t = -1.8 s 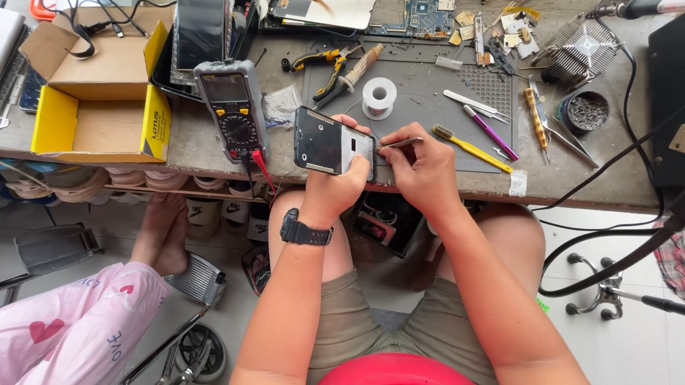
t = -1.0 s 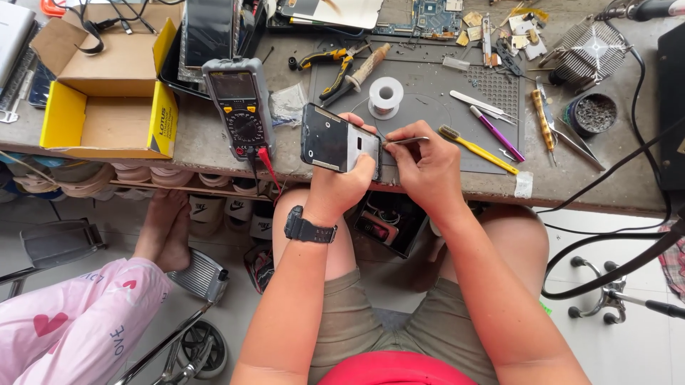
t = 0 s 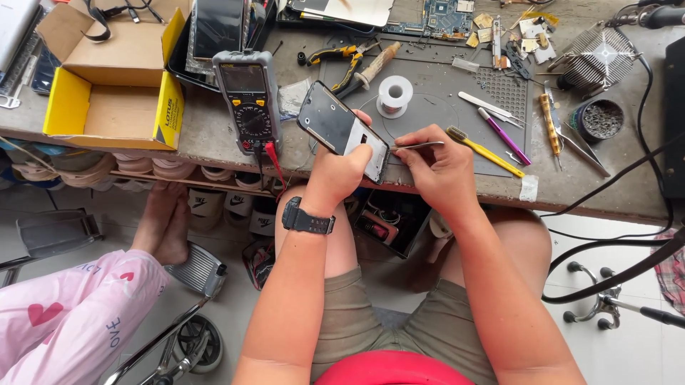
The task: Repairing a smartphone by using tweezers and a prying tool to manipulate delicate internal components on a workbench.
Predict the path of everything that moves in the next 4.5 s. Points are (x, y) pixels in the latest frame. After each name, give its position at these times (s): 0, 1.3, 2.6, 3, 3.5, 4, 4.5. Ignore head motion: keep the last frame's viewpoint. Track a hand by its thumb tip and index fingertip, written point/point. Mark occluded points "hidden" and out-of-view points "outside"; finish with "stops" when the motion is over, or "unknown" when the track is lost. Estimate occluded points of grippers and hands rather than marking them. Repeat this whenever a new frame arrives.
disassembled smartphone: (344, 132) (342, 130) (344, 153) (351, 155) (355, 156) stops
dark metal tweezers: (417, 145) (417, 148) (423, 165) (399, 162) (398, 161) (397, 159) hidden
left hand: (358, 153)/(366, 124) (359, 148)/(367, 122) (364, 158)/(357, 134) (372, 161)/(369, 137) (375, 160)/(376, 141) (377, 160)/(378, 141) (380, 161)/(381, 142)
right hand: (398, 150)/(402, 145) (397, 146)/(402, 146) (408, 165)/(406, 162) (416, 167)/(406, 170) (408, 165)/(401, 170) (408, 161)/(403, 167) (409, 158)/(405, 169)

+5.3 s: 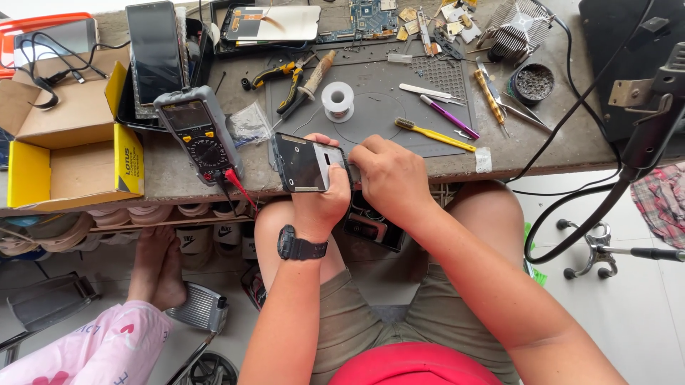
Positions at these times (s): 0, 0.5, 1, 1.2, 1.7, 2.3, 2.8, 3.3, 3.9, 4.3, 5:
disassembled smartphone: (310, 163) (310, 164) (311, 165) (310, 164) (308, 170) (308, 173) (307, 173) (308, 171) (328, 149) (346, 130) (328, 136)
left hand: (333, 166)/(331, 148) (332, 166)/(329, 147) (331, 167)/(328, 148) (331, 166)/(328, 147) (331, 167)/(321, 146) (332, 166)/(320, 147) (334, 167)/(322, 148) (333, 166)/(319, 146) (334, 171)/(315, 125) (398, 164)/(382, 155) (376, 154)/(367, 151)
right hand: (362, 156)/(360, 166) (361, 154)/(359, 166) (359, 153)/(359, 164) (358, 156)/(360, 167) (358, 163)/(357, 169) (356, 163)/(355, 164) (356, 161)/(353, 163) (354, 161)/(353, 164) (349, 163)/(356, 164) (363, 155)/(366, 146) (354, 159)/(369, 150)

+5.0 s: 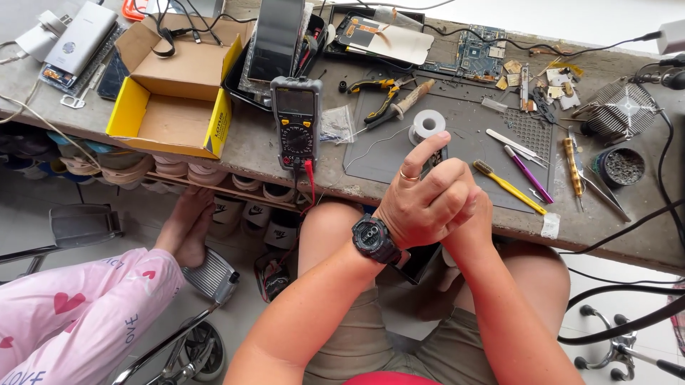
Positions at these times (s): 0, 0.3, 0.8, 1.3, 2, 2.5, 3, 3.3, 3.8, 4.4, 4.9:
disassembled smartphone: (433, 161) (401, 157) (385, 146) (402, 168) (386, 163) (384, 162) (382, 161) (381, 160) (386, 158) (387, 160) (380, 159)
left hand: (477, 193)/(468, 187) (414, 164)/(394, 128) (406, 152)/(372, 113) (419, 179)/(385, 132) (391, 160)/(355, 123) (388, 154)/(353, 119) (386, 155)/(350, 121) (383, 148)/(353, 118) (386, 143)/(375, 128) (389, 148)/(377, 129) (384, 152)/(348, 119)
right hand: (430, 186)/(447, 183) (428, 181)/(424, 184) (425, 179)/(421, 180) (426, 187)/(425, 186) (428, 190)/(426, 189) (428, 190)/(425, 190) (427, 189)/(425, 189) (427, 188)/(425, 188) stops

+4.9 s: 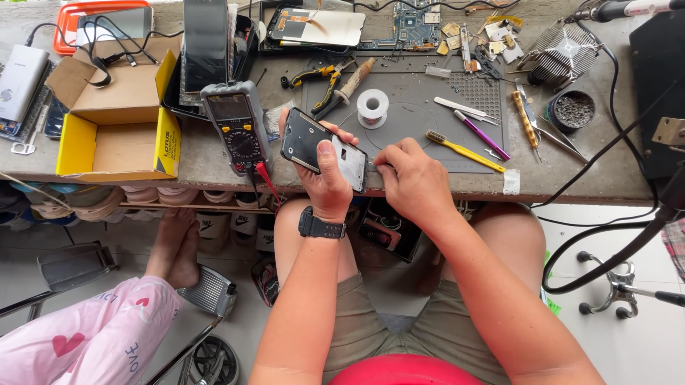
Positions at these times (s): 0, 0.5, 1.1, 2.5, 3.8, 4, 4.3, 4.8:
left hand: (324, 142)/(283, 115) (324, 142)/(286, 113) (328, 145)/(288, 114) (327, 143)/(289, 112) (338, 142)/(300, 106) (335, 140)/(298, 105) (335, 137)/(298, 102) (335, 133)/(299, 99)

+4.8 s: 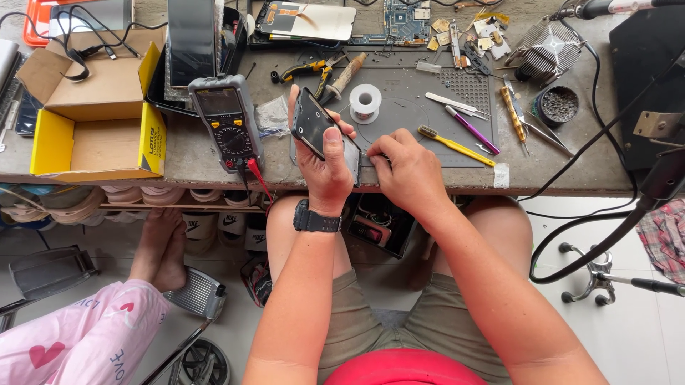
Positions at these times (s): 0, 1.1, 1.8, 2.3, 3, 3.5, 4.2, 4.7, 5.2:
disassembled smartphone: (323, 135) (322, 131) (324, 130) (324, 129) (320, 134) (316, 136) (317, 136) (303, 148) (278, 171)
dark metal tweezers: hidden (368, 160) (369, 161) (369, 160) (385, 157) (383, 159) (389, 152) (394, 149) (413, 137)
yellow-handled brush: (457, 147) (457, 147) (457, 147) (457, 147) (457, 147) (457, 147) (457, 147) (457, 147) (443, 145)
left hand: (330, 128)/(293, 93) (313, 121)/(331, 114) (317, 114)/(333, 112) (316, 113)/(333, 112) (312, 124)/(322, 115) (308, 127)/(315, 113) (310, 127)/(315, 114) (294, 143)/(300, 122) (268, 170)/(273, 140)
right hand: (374, 159)/(374, 158) (375, 162)/(376, 161) (377, 160)/(376, 159) (378, 161)/(377, 161) (381, 161)/(379, 154) (378, 161)/(377, 157) (380, 151)/(379, 147) (390, 154)/(385, 132) (445, 146)/(445, 140)

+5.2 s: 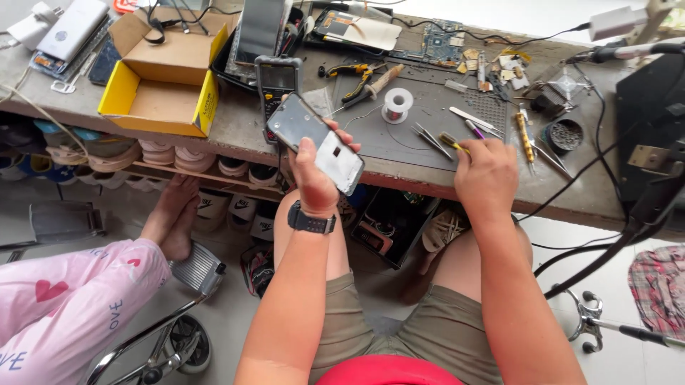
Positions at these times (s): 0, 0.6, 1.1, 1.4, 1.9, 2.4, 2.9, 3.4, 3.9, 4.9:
disassembled smartphone: (315, 144) (308, 155) (302, 153) (308, 153) (308, 148) (316, 140) (321, 151) (331, 154) (321, 154) (355, 155)
yellow-handled brush: (460, 150) (420, 179) (402, 157) (401, 150) (358, 154) (375, 179) (376, 182) (366, 185) (383, 185) (405, 194)
left hand: (308, 141)/(315, 118) (301, 151)/(305, 132) (293, 149)/(300, 129) (301, 147)/(308, 128) (303, 143)/(310, 125) (318, 129)/(313, 107) (332, 155)/(326, 118) (347, 165)/(340, 120) (327, 153)/(335, 117) (362, 151)/(382, 122)
right hand: (461, 153)/(462, 148) (423, 199)/(424, 175) (403, 176)/(396, 170) (406, 165)/(397, 161) (374, 172)/(363, 165) (388, 191)/(378, 188) (385, 193)/(374, 197) (375, 194)/(364, 199) (396, 192)/(386, 198) (417, 192)/(412, 196)

